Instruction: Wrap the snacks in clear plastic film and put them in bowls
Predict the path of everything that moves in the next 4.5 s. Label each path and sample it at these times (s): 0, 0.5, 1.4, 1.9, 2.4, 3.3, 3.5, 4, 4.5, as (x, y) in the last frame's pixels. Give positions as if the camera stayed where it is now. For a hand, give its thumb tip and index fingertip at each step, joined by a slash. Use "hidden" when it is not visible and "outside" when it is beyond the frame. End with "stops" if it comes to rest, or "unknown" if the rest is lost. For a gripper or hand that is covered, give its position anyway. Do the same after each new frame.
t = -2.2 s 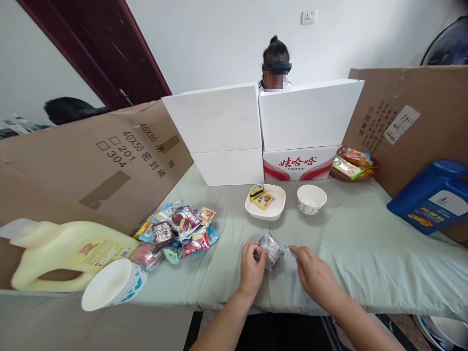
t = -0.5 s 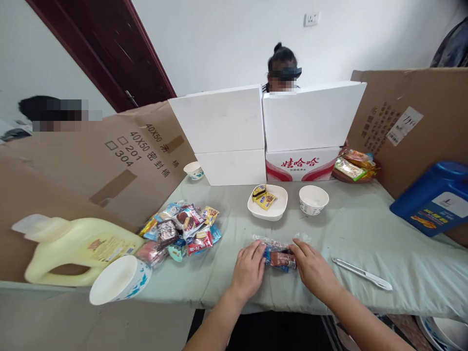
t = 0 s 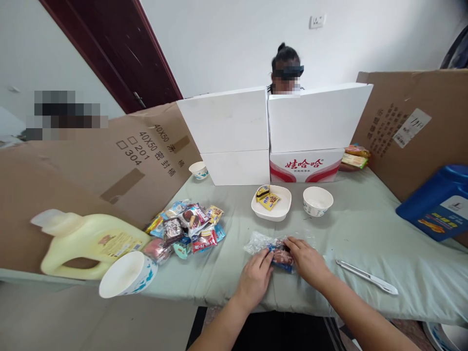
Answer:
brown and blue snack packets: (282, 256) (276, 266) (288, 234) (279, 204) stops
clear plastic film sheet: (276, 250) (284, 254) (285, 273) (285, 272) (275, 271) (274, 278) (271, 278) (273, 273) (273, 268)
left hand: (269, 266)/(275, 256) (267, 285)/(269, 282) (267, 293)/(266, 258) (265, 289)/(266, 262) (240, 273)/(247, 264) (262, 258)/(259, 253) (254, 241)/(253, 237) (257, 254)/(258, 239) (249, 304)/(246, 293)
right hand: (295, 251)/(282, 243) (280, 263)/(276, 255) (283, 227)/(284, 223) (285, 203)/(283, 202) (312, 312)/(304, 283) (283, 269)/(284, 245) (284, 272)/(289, 245) (289, 266)/(291, 241) (291, 302)/(277, 273)

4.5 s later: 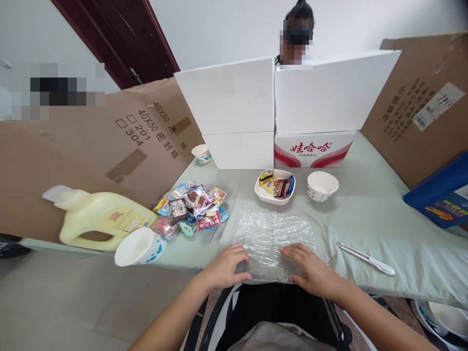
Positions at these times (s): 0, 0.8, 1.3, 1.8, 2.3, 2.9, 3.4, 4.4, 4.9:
clear plastic film sheet: (274, 247) (276, 241) (274, 238) (272, 239) (279, 243) (267, 246) (278, 255) (276, 241) (287, 254)
left hand: (251, 277)/(248, 267) (240, 238)/(240, 237) (243, 224)/(241, 216) (239, 227)/(240, 223) (284, 257)/(282, 230) (240, 264)/(245, 251) (233, 259)/(240, 261) (267, 242)/(270, 234) (269, 239)/(273, 230)
right hand: (291, 276)/(278, 252) (314, 251)/(312, 250) (306, 227)/(306, 219) (303, 229)/(302, 223) (302, 231)/(302, 222) (290, 251)/(287, 235) (319, 284)/(309, 281) (289, 264)/(285, 241) (320, 290)/(303, 277)

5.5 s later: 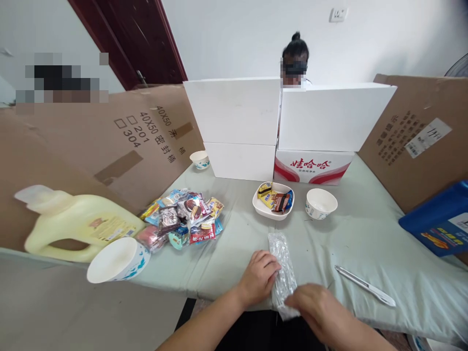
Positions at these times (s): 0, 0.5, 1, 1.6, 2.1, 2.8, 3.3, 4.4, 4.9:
clear plastic film sheet: (283, 274) (280, 256) (280, 256) (280, 262) (278, 255) (280, 256) (280, 255) (279, 255) (287, 265)
film-wrapped yellow snack packet: (214, 207) (214, 207) (214, 207) (214, 207) (214, 207) (205, 206) (168, 261) (171, 265) (171, 265)
film-wrapped red snack packet: (202, 233) (202, 233) (202, 233) (202, 233) (202, 233) (202, 233) (202, 233) (211, 263) (207, 259)
film-wrapped white and maroon cookie packet: (194, 209) (194, 209) (194, 209) (194, 209) (226, 238) (218, 235) stops
left hand: (275, 272)/(283, 267) (267, 273)/(277, 255) (276, 287)/(285, 282) (275, 254)/(277, 246) (252, 243)/(256, 233) (200, 204)/(203, 202) (158, 255)/(156, 252) (209, 242)/(207, 237) (287, 267)/(290, 260)
right hand: (297, 302)/(285, 306) (276, 237)/(272, 236) (276, 236)/(274, 234) (280, 235)/(276, 231) (283, 289)/(275, 275) (282, 289)/(273, 279) (281, 290)/(273, 280) (282, 286)/(275, 280) (287, 291)/(281, 291)

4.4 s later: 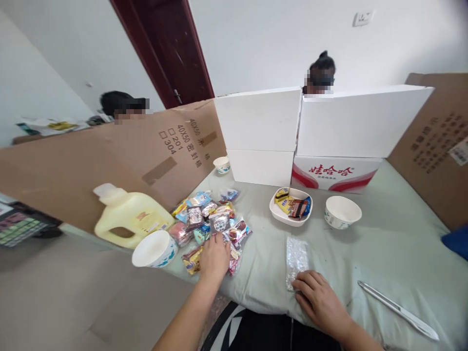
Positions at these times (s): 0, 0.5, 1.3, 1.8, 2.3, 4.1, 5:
white utility knife: (398, 310) (398, 310) (398, 310) (398, 310) (398, 310) (384, 300) (325, 290)
clear plastic film sheet: (297, 261) (305, 273) (300, 259) (296, 251) (338, 201) hidden hidden
blue snack packets: (230, 196) (230, 196) (230, 196) (230, 196) (230, 196) (240, 187) (306, 271)
clear plastic film sheet: (230, 196) (230, 196) (230, 196) (230, 196) (230, 196) (240, 187) (306, 269)
left hand: (229, 240)/(228, 236) (305, 275)/(308, 268) (298, 265)/(300, 267) (292, 264)/(297, 251) (289, 263)/(296, 260) (247, 176)/(245, 174) (296, 268)/(303, 266)
right hand: (299, 294)/(292, 286) (305, 300)/(298, 299) (306, 249)/(306, 252) (302, 267)/(293, 252) (340, 212)/(334, 207) (378, 315)/(375, 301) (337, 308)/(321, 289)

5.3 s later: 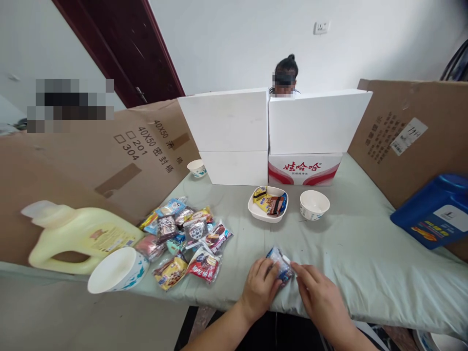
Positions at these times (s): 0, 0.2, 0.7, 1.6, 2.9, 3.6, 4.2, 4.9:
white utility knife: (291, 266) (295, 271) (357, 287) stops
blue snack packets: (280, 265) (283, 267) (280, 266) (281, 263) (286, 269) (274, 207) (268, 207) (268, 207)
clear plastic film sheet: (280, 263) (282, 265) (280, 265) (281, 262) (279, 267) (274, 274) (285, 280) (278, 272)
left hand: (279, 278)/(281, 266) (285, 280)/(279, 265) (272, 259)/(269, 259) (265, 261)/(269, 251) (284, 282)/(288, 258) (269, 221)/(277, 204) (280, 272)/(281, 258) (272, 256)/(267, 238)
right hand: (302, 279)/(290, 265) (314, 283)/(298, 272) (292, 278)/(290, 254) (302, 265)/(292, 254) (288, 282)/(280, 255) (287, 284)/(285, 254) (288, 286)/(286, 263) (285, 260)/(289, 241)

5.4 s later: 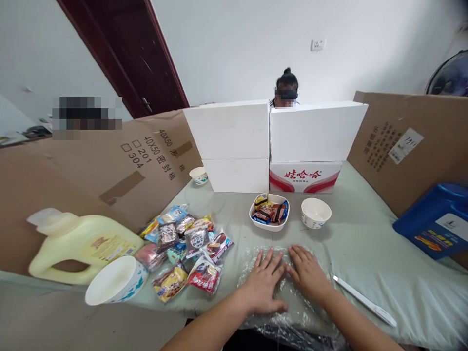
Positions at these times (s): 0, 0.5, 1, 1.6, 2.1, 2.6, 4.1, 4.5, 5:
clear plastic film sheet: (289, 295) (277, 292) (279, 295) (286, 294) (288, 285) (287, 289) (290, 270) stops
left hand: (285, 311)/(286, 263) (266, 251)/(265, 243) (275, 251)/(271, 249) (275, 262)/(277, 257) (264, 297)/(268, 281) (257, 300)/(259, 302) (283, 278)/(285, 254) (276, 278)/(274, 251) (245, 287)/(254, 287)
right hand: (290, 267)/(291, 249) (282, 275)/(282, 251) (284, 279)/(281, 255) (284, 275)/(288, 247) (324, 290)/(311, 266) outside/(321, 345) (323, 260)/(320, 251) (297, 273)/(300, 251) (331, 311)/(323, 302)

